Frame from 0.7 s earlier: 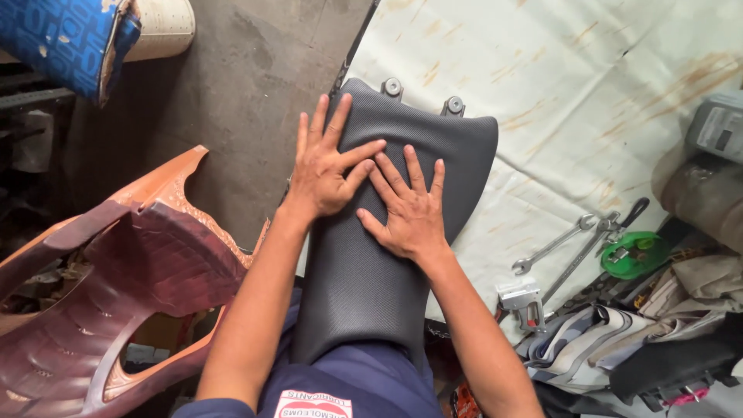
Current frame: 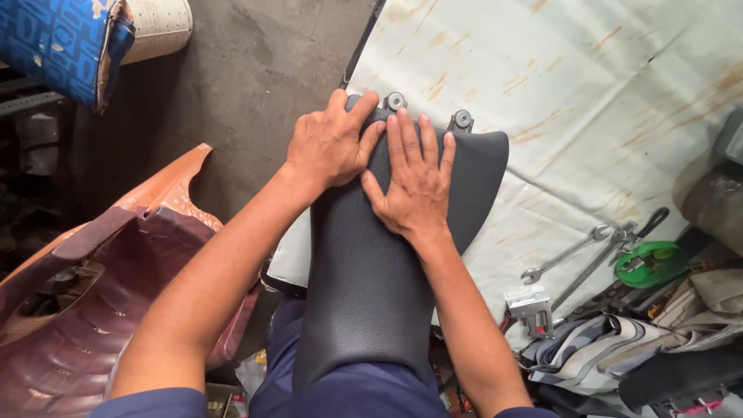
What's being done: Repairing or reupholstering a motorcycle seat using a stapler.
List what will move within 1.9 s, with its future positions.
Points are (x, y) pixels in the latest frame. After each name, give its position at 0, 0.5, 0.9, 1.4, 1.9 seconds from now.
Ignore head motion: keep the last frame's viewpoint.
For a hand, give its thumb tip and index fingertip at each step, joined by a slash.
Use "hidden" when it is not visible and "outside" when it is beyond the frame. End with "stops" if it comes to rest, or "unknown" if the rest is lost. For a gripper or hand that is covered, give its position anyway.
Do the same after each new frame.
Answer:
black motorcycle seat with vinyl cover: (385, 232) (377, 250) (372, 265) (366, 272) (365, 279)
left hand: (380, 127)/(373, 97) (379, 113)/(361, 121) (380, 196)/(378, 152) (395, 188)/(365, 150) (391, 190)/(364, 152)
right hand: (362, 174)/(389, 116) (374, 153)/(391, 128) (379, 155)/(388, 152) (374, 159)/(385, 160) (363, 165)/(379, 156)

